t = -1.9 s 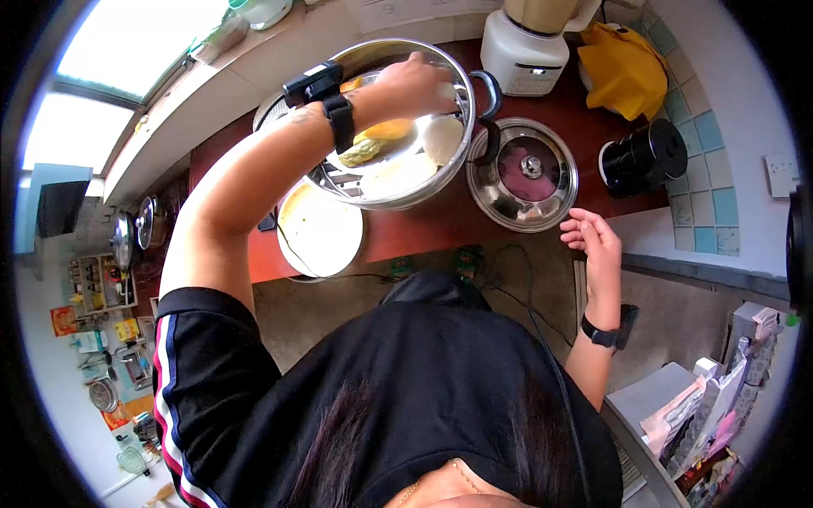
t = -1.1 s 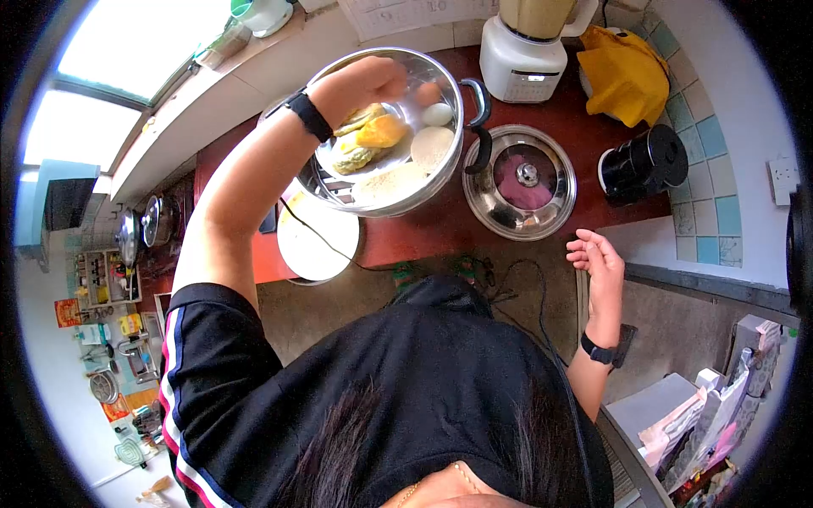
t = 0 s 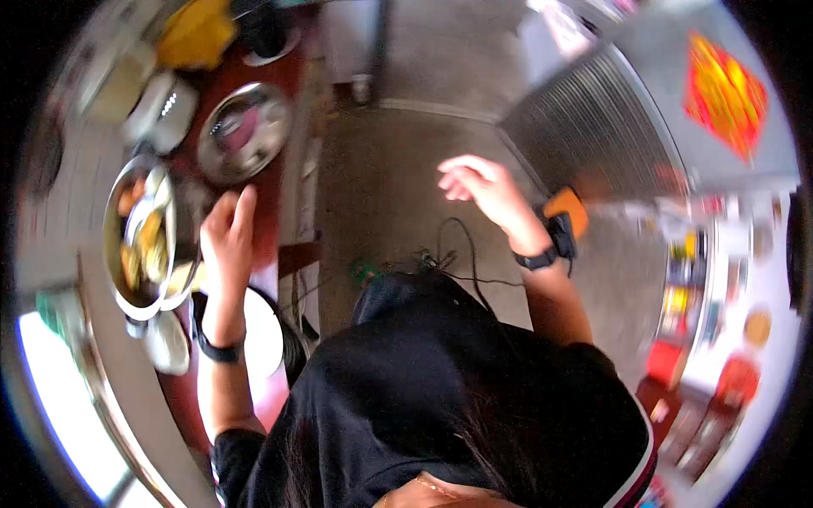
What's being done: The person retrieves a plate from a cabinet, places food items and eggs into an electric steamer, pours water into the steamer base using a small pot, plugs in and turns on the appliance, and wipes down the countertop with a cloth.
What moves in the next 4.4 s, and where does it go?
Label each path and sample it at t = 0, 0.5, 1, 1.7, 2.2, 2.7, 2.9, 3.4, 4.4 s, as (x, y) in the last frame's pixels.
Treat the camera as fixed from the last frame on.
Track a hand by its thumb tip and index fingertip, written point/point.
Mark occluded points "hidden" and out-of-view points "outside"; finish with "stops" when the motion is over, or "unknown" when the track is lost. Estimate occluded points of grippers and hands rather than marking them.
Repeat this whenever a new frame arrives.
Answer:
white cloth: hidden hidden (675, 165) (675, 165) (681, 155) (714, 140) (721, 143) (726, 160) (729, 243)
pale steamed bun: hidden hidden hidden hidden hidden (679, 155) (675, 154) (688, 173) (656, 346)
left hand: (245, 191)/(240, 221) (582, 271)/(577, 283) (671, 285)/(670, 285) (693, 218)/(691, 222) (681, 192)/(681, 191) (679, 160)/(675, 156) (675, 156)/(675, 146) (691, 177)/(685, 173) (660, 348)/(652, 353)
right hand: (455, 169)/(442, 169) (639, 319)/(632, 314) (677, 336)/(674, 331) (708, 236)/(705, 232) (679, 180)/(676, 174) (726, 146)/(723, 139) (732, 152)/(730, 145) (729, 154)/(726, 145) (683, 279)/(677, 280)

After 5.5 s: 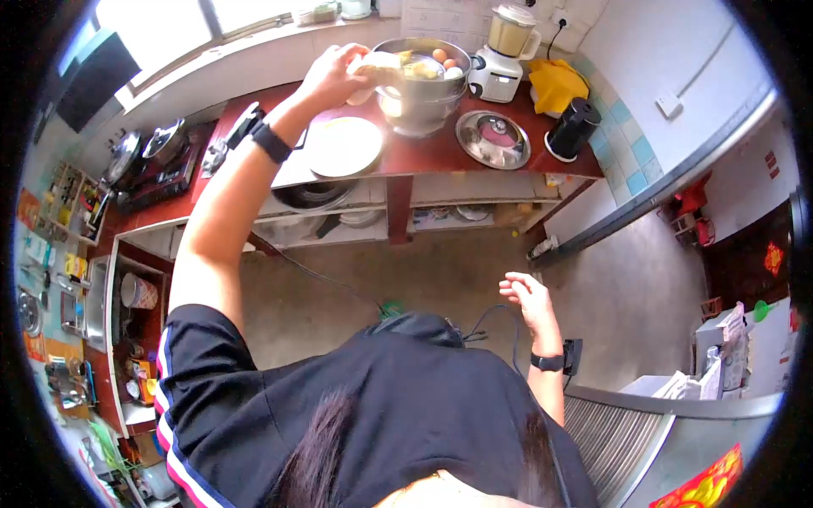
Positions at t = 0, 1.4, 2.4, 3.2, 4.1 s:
steel and glass steamer lid: (493, 138) (491, 133) (417, 54) (388, 35) (457, 69)
pale yellow plate: (342, 146) (342, 146) (335, 150) (247, 215) (228, 235)
pale steamed bun: (379, 67) (438, 41) hidden hidden hidden
left hand: (371, 81)/(366, 54) (389, 28)/(391, 20) (312, 169)/(315, 169) (249, 249)/(252, 248) (238, 264)/(239, 264)
right hand: (514, 283)/(507, 277) (497, 122)/(500, 114) (421, 33)/(429, 27) (400, 17)/(408, 13) (347, 95)/(342, 97)

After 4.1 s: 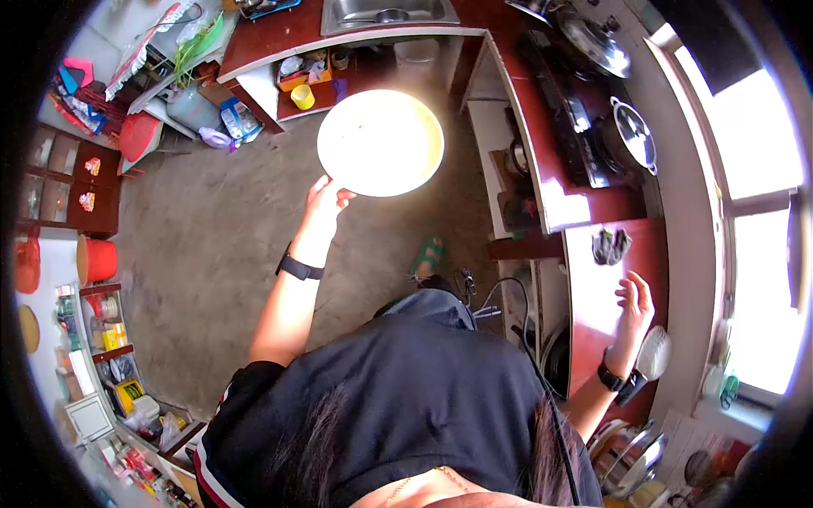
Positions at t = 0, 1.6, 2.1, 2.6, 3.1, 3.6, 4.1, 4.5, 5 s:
pale yellow plate: (380, 142) (490, 10) (480, 38) (453, 61) (445, 51) stops
small steel saucepan: hidden (432, 24) (390, 29) (377, 6) outside outside (421, 10) (421, 7) outside
left hand: (342, 173)/(346, 172) (377, 27)/(379, 21) (353, 62)/(338, 66) (340, 53)/(325, 53) (396, 40)/(384, 51) (402, 37)/(389, 49) (405, 44)/(393, 59) (402, 43)/(393, 58) (392, 38)/(382, 50)
right hand: (631, 281)/(629, 270) (532, 34)/(528, 38) (518, 64)/(511, 68) (480, 81)/(474, 86) (481, 4)/outside (481, 22)/(485, 19) (480, 18)/outside (480, 3)/(483, 3) (480, 6)/(479, 5)

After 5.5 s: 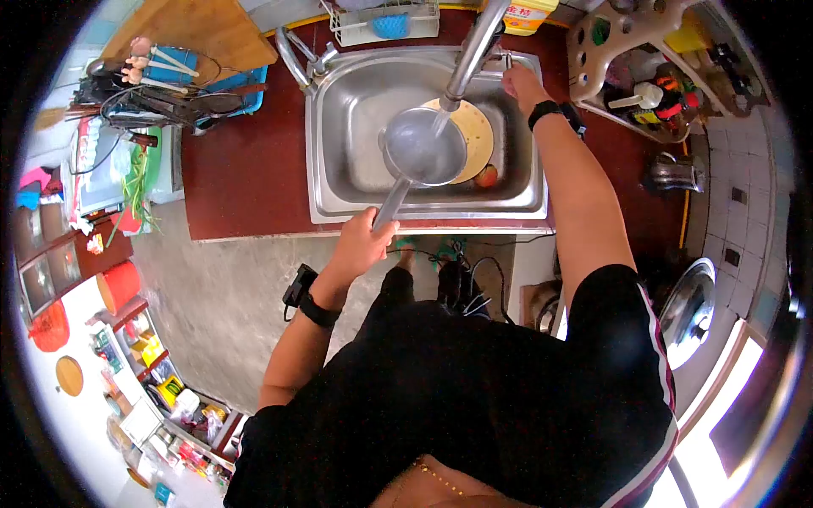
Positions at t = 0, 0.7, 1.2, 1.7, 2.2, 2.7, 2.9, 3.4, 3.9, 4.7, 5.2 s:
small steel saucepan: (424, 146) (475, 193) (518, 405) outside outside outside outside stops
metal faucet lever: (507, 61) (369, 10) stops
left hand: (396, 224)/(385, 231) (403, 255)/(398, 251) (442, 414)/(433, 409) outside outside outside outside outside outside outside outside
right hand: (507, 84)/(505, 82) (546, 341)/(540, 332) (468, 457)/(467, 450) outside outside outside outside outside outside outside outside

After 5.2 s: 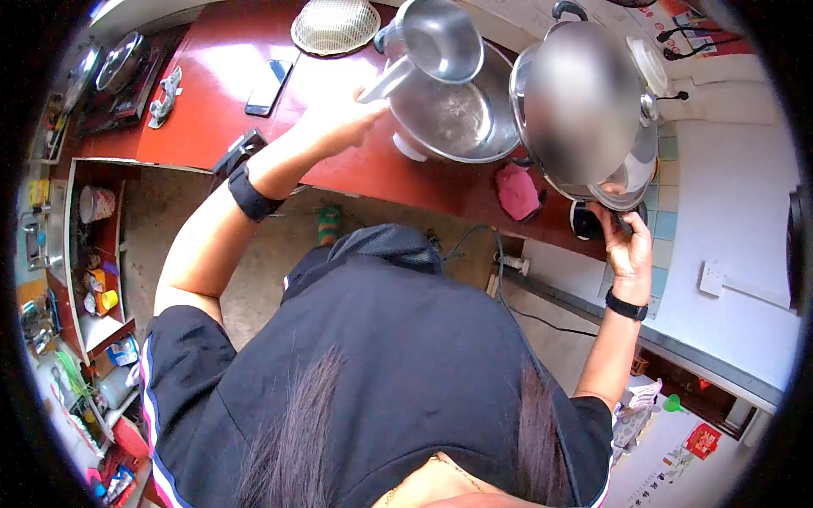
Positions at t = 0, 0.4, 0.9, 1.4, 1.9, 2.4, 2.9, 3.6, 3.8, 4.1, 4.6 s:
steel and glass steamer lid: (616, 114) (544, 85) (484, 79) (480, 75) (462, 71) stops
steel steamer tier with black handles: (574, 114) (518, 96) (468, 90) (459, 93) stops
small steel saucepan: (434, 41) (352, 28) (207, 121) (181, 135) (95, 256) (66, 311) (40, 290) hidden hidden hidden (40, 273)
left hand: (384, 106)/(371, 107) (303, 141)/(293, 158) (215, 242)/(218, 251) (171, 256)/(177, 255) (95, 332)/(92, 316) (60, 334)/(59, 333) unknown
right hand: (623, 213)/(611, 196) (591, 179)/(576, 158) (543, 155)/(529, 139) (550, 153)/(536, 147) (226, 198)/(233, 195) (74, 205)/(77, 208) (43, 209)/(45, 211) (39, 196)/(41, 197) stops

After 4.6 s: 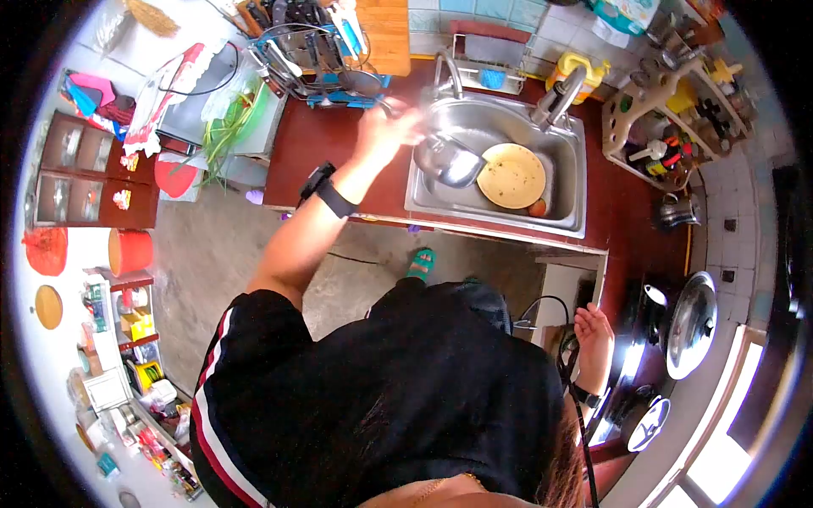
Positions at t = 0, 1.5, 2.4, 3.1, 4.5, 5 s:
small steel saucepan: (447, 159) (321, 115) (317, 103) (317, 103) hidden hidden
left hand: (417, 114)/(414, 117) (304, 47)/(295, 64) (307, 62)/(309, 62) (517, 412)/(522, 404) (550, 491)/(565, 489) outside
right hand: (596, 315)/(591, 306) (565, 360)/(557, 351) (536, 393)/(534, 381) outside outside outside

